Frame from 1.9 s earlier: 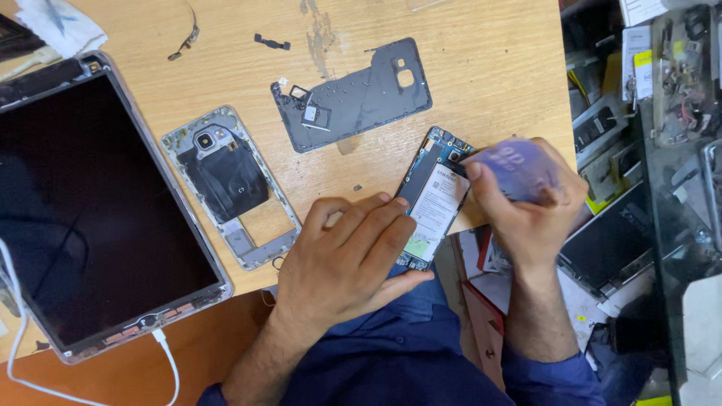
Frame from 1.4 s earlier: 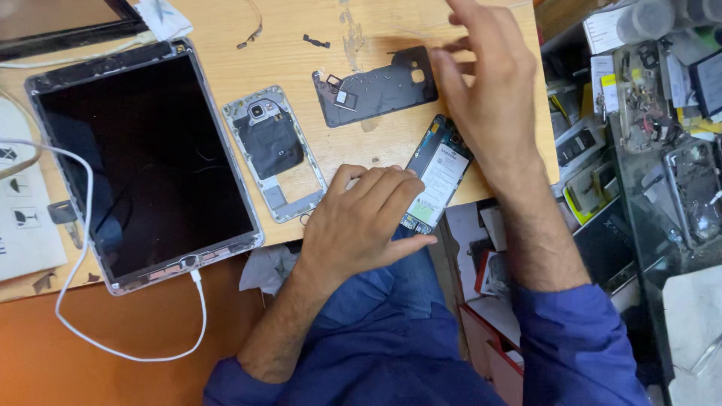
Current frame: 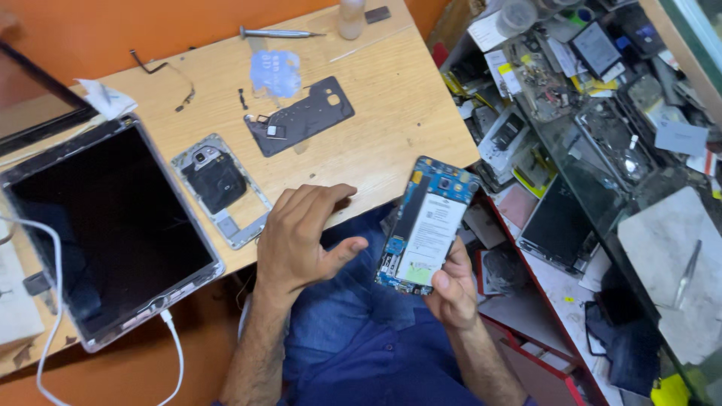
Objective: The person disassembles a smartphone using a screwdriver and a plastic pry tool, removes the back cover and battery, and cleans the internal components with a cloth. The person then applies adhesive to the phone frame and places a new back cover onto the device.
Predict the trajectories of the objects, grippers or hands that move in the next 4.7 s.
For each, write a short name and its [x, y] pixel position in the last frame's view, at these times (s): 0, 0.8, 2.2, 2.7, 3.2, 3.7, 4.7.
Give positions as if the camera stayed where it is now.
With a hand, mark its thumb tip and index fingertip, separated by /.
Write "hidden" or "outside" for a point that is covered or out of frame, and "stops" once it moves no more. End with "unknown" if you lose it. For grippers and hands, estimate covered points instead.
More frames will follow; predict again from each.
opened smartphone body with white battery: [426, 226] [403, 184] [383, 149] stops
left hand: [375, 242]/[349, 192] [357, 206]/[343, 181] [327, 192]/[329, 169] [339, 207]/[328, 190] [344, 222]/[334, 209] [341, 222]/[333, 209] [335, 222]/[330, 210]
right hand: [440, 276]/[428, 238] [433, 202]/[429, 201] [440, 116]/[438, 106] [447, 116]/[447, 112] [442, 108]/[445, 109] [447, 116]/[448, 112] [403, 273]/[396, 282]

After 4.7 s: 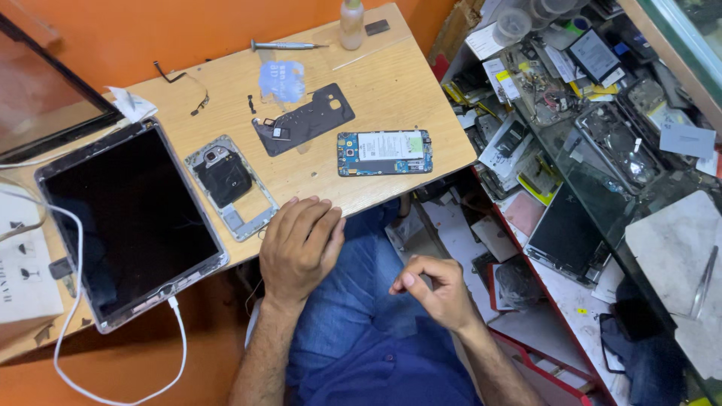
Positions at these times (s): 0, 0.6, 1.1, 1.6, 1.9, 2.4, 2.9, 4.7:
left hand: [340, 223]/[335, 210] [335, 226]/[327, 223] [408, 273]/[407, 270] [427, 270]/[426, 262] [416, 265]/[416, 257] [408, 262]/[405, 250] [409, 265]/[413, 255] [326, 256]/[316, 240]
right hand: [409, 277]/[404, 287] [408, 287]/[401, 296] [416, 276]/[409, 272] [435, 268]/[428, 266] [422, 262]/[414, 265] [516, 266]/[500, 268] [476, 208]/[487, 194] [605, 226]/[619, 225]

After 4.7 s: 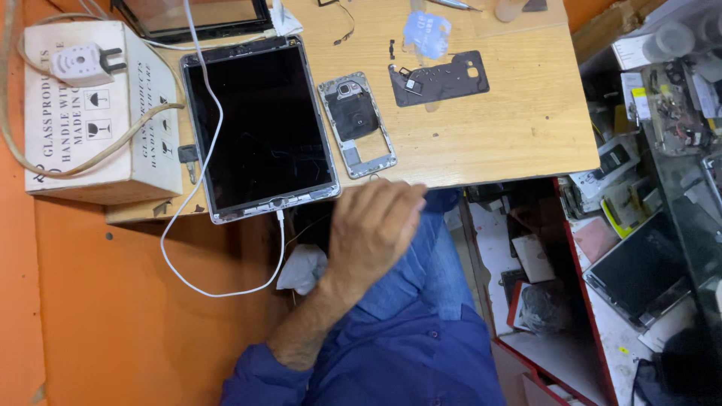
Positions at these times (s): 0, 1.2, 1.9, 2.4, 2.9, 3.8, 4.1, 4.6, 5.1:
silver phone midframe: [357, 125] [451, 163] [461, 161] [466, 157] [458, 152] [467, 158] [457, 160] [458, 151] [460, 157]
needle-tip squeeze bottle: [509, 9] [509, 9] [509, 9] outside [576, 53] [529, 137] [522, 142] [525, 135] [529, 141]
left hand: [421, 207]/[419, 188] [499, 222]/[485, 176] [495, 207]/[472, 135] [500, 207]/[455, 135] [499, 215]/[456, 137] [497, 193]/[445, 132] [492, 193]/[449, 131] [493, 191]/[432, 121] [460, 188]/[416, 129]
right hand: outside outside [605, 98]/[622, 96] outside [560, 58]/[592, 20] [516, 154]/[533, 118] [517, 159]/[534, 124] [514, 148]/[523, 116] [518, 154]/[528, 125]

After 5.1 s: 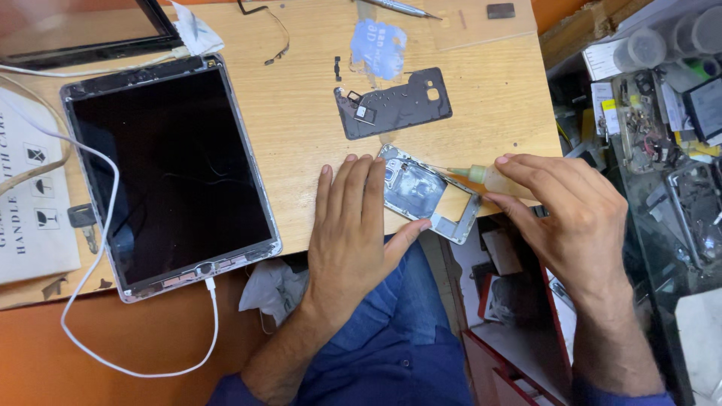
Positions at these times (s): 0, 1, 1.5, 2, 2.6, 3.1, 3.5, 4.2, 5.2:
needle-tip squeeze bottle: [505, 182] [538, 205] [557, 224] [568, 226] [570, 233] [566, 241] [568, 248] [556, 255] [555, 256]
right hand: [492, 194]/[506, 165] [521, 218]/[542, 186] [536, 233]/[562, 204] [542, 235]/[568, 210] [544, 239]/[569, 214] [540, 253]/[562, 223] [540, 260]/[562, 228] [532, 268]/[553, 237] [536, 269]/[557, 238]

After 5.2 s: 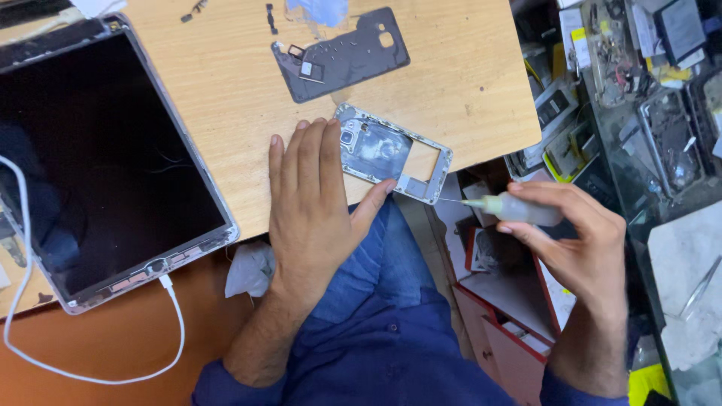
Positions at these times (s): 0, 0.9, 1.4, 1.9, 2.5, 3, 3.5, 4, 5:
silver phone midframe: [391, 155] [392, 149] [394, 155] [393, 150] [394, 128] [394, 128] [394, 128] [394, 128] [399, 144]
needle-tip squeeze bottle: [523, 210] outside [240, 33] stops
thin flat scraper tool: hidden hidden hidden hidden hidden outside [712, 378] [662, 325] [453, 107]
left hand: [390, 188]/[333, 123] [391, 187]/[326, 123] [393, 187]/[334, 123] [392, 185]/[344, 128] [469, 301]/[478, 265] [423, 234]/[415, 232] [429, 239]/[427, 234] [461, 277]/[459, 262] [405, 179]/[361, 98]
right hand: [506, 226]/[525, 192] [213, 10]/outside [458, 115]/[463, 90] [438, 195]/[493, 137] [486, 247]/[453, 231] [645, 346]/[674, 351] [695, 376]/[704, 382] unknown

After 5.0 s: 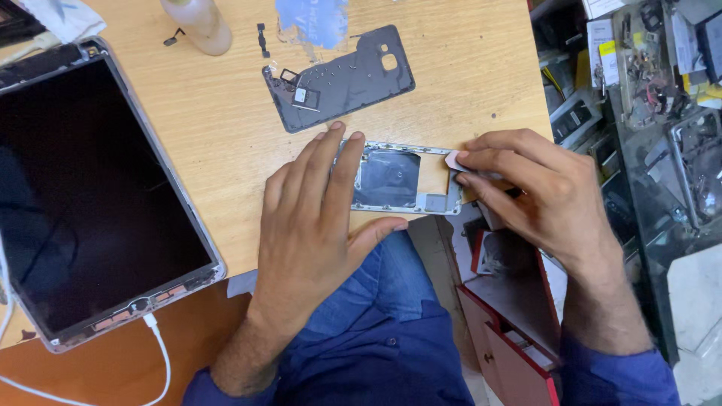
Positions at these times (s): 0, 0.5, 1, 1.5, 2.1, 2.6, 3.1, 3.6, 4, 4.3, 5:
thin flat scraper tool: [463, 164] [438, 152] [426, 152] [423, 155] [424, 158] [423, 156] [421, 157] [409, 156] [408, 158] [403, 161] [391, 166]
left hand: [403, 228]/[355, 139] [388, 225]/[381, 158] [387, 229]/[379, 159] [385, 229]/[376, 162] [387, 232]/[379, 170] stops
right hand: [468, 182]/[466, 159] [455, 181]/[447, 160] [451, 182]/[435, 158] [451, 178]/[437, 156] [450, 177]/[439, 159] [449, 174]/[439, 159] [448, 174]/[441, 159] [439, 172]/[431, 156] [430, 173]/[422, 156] [431, 176]/[424, 159] [422, 179]/[412, 161]

